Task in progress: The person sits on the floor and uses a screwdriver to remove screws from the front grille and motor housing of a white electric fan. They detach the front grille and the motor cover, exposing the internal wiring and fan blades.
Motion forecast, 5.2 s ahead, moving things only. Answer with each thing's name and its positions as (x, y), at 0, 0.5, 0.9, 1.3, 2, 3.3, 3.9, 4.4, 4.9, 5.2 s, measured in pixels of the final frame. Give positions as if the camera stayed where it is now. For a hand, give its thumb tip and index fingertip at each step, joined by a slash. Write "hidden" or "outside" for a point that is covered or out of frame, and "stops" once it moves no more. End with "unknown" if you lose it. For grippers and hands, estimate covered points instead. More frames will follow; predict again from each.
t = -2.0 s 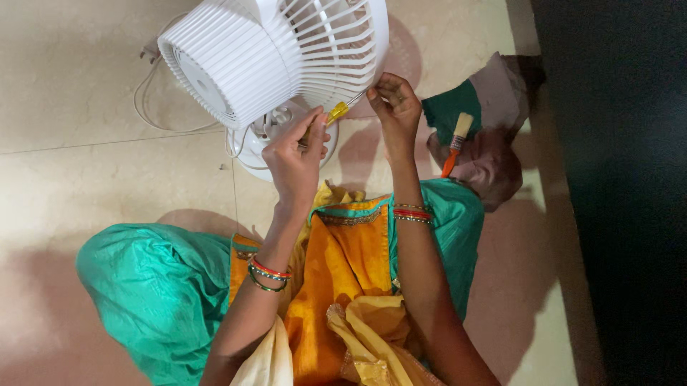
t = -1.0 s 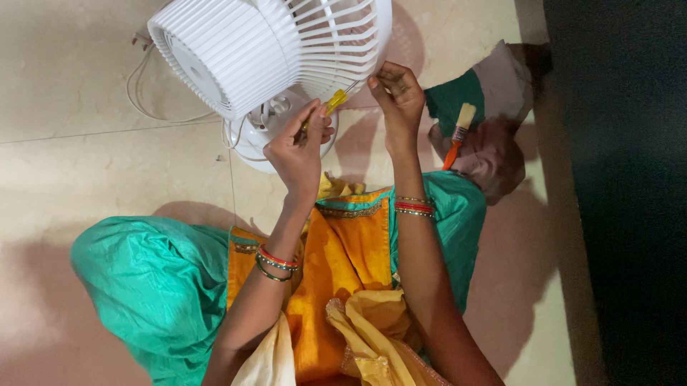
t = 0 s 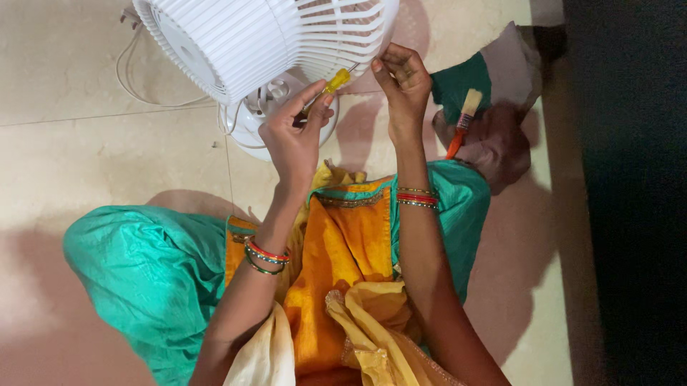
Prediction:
left hand: (326, 97)/(322, 80) (326, 104)/(320, 86) (332, 104)/(325, 87) (330, 101)/(324, 84) (331, 92)/(327, 82) (333, 88)/(321, 96) (340, 94)/(327, 80) (341, 94)/(326, 80) (338, 79)/(331, 84) (340, 85)/(322, 78)
right hand: (374, 64)/(383, 49) (374, 65)/(383, 49) (375, 64)/(383, 47) (375, 64)/(383, 48) (375, 65)/(383, 49) (378, 67)/(388, 48) (345, 79)/(385, 19) (350, 75)/(385, 20) (354, 75)/(387, 23) (356, 77)/(388, 23)

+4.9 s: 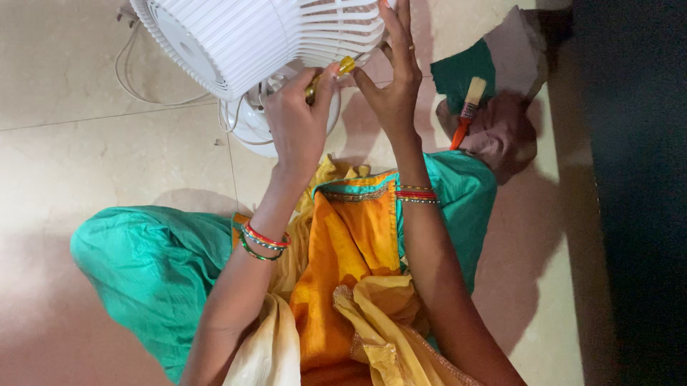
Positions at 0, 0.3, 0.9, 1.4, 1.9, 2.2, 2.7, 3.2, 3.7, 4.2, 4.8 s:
left hand: (334, 73)/(327, 77) (337, 79)/(318, 72) (327, 74)/(319, 86) (337, 72)/(320, 77) (339, 73)/(323, 77) (335, 71)/(323, 76) (342, 71)/(324, 74) (345, 72)/(329, 74) (351, 69)/(333, 66) stops
right hand: (351, 68)/(383, 13) (353, 69)/(384, 12) (352, 66)/(384, 7) (352, 64)/(384, 4) (351, 60)/(382, 5) (353, 60)/(383, 1) (352, 60)/(384, 2) (353, 59)/(385, 4) (353, 58)/(387, 5) (355, 57)/(389, 3) (356, 59)/(392, 1)

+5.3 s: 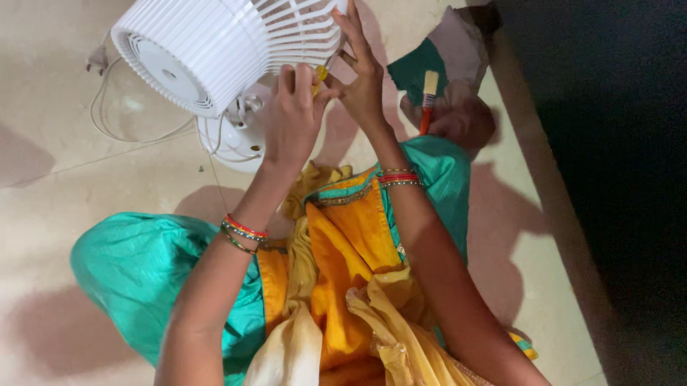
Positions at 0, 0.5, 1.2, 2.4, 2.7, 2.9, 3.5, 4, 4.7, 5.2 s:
yellow-handled screwdriver: (320, 74) (315, 72) (296, 82) (291, 76) (298, 82) (311, 92) (325, 86) (337, 100) (337, 104) (332, 104)
left hand: (332, 91)/(310, 83) (315, 77)/(303, 85) (302, 85)/(284, 89) (299, 81)/(286, 86) (308, 87)/(298, 84) (323, 90)/(309, 92) (328, 90)/(317, 59) (335, 90)/(322, 67) (337, 93)/(329, 86) (339, 95)/(332, 89)
right hand: (317, 71)/(339, 16) (322, 70)/(341, 15) (344, 59)/(362, 26) (346, 52)/(348, 48) (342, 51)/(344, 49) (340, 57)/(342, 54) (354, 75)/(355, 69) (344, 65)/(341, 44) (348, 79)/(346, 64) (348, 80)/(349, 63)

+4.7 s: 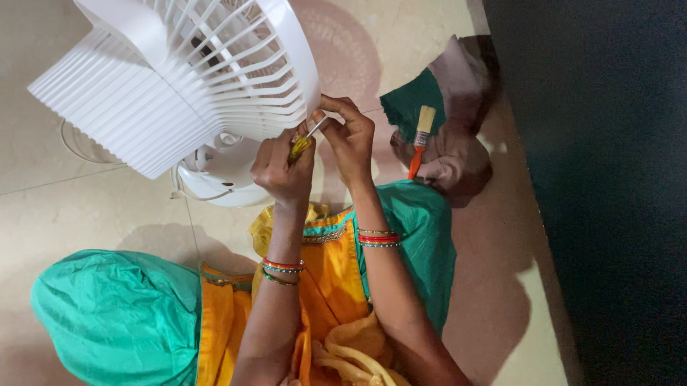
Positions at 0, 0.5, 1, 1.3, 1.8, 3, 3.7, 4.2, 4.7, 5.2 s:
yellow-handled screwdriver: (302, 144) (297, 142) (302, 143) (304, 147) (288, 146) (293, 149) (241, 166) (249, 161) (253, 158) (251, 151)
left hand: (303, 131)/(293, 125) (305, 133)/(297, 127) (306, 138)/(293, 128) (306, 133)/(291, 126) (300, 130)/(294, 129) (301, 135)/(284, 122) (246, 174)/(235, 149) (243, 179)/(235, 162) (248, 176)/(238, 158) (245, 168)/(236, 150)
right hand: (316, 116)/(315, 100) (317, 116)/(318, 99) (319, 119)/(320, 103) (318, 123)/(319, 105) (313, 119)/(316, 105) (315, 118)/(317, 107) (317, 118)/(332, 102) (311, 126)/(334, 100) (312, 121)/(333, 113) (316, 119)/(347, 102)

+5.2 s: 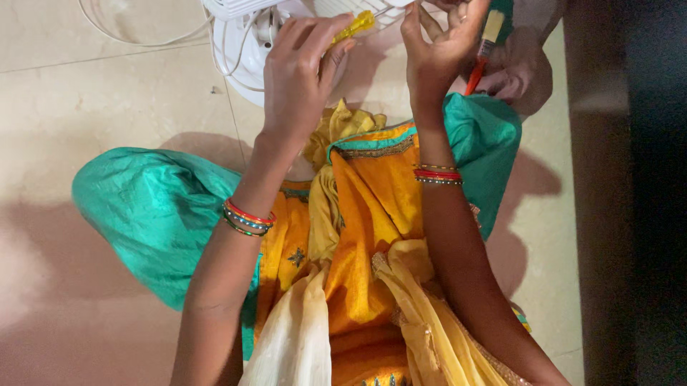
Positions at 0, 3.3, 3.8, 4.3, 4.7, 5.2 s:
yellow-handled screwdriver: (361, 23) hidden hidden (353, 6) (348, 7) (365, 8)

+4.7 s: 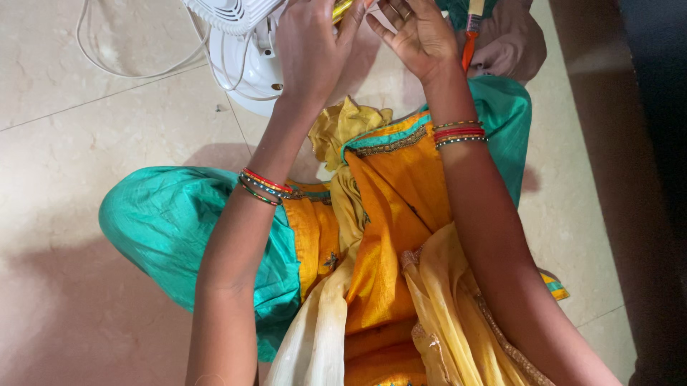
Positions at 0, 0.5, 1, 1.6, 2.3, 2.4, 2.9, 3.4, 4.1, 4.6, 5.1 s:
yellow-handled screwdriver: (342, 7) (363, 6) (366, 27) outside (124, 92) (124, 97) (122, 108) (32, 52) (160, 76) (182, 75) (190, 69)
white electric fan: (245, 38) (245, 38) (245, 38) (245, 38) (245, 38) (245, 38) (245, 38) (245, 38) outside outside outside
small metal screw: hidden hidden (399, 10) (293, 58) (196, 102) (184, 108) (151, 105) (93, 101) stops
left hand: (363, 0)/outside (371, 13)/(352, 1) (372, 35)/(356, 21) outside (129, 95)/(114, 101) (130, 99)/(114, 104) (119, 106)/(102, 109) (32, 64)/(31, 66) (168, 88)/(149, 80) (193, 87)/(173, 79) (215, 98)/(192, 76)
right hand: outside outside (408, 7)/outside (240, 120)/(230, 115) (191, 115)/(184, 104) (178, 115)/(171, 103) (177, 130)/(163, 118) (142, 41)/(115, 27) outside outside outside

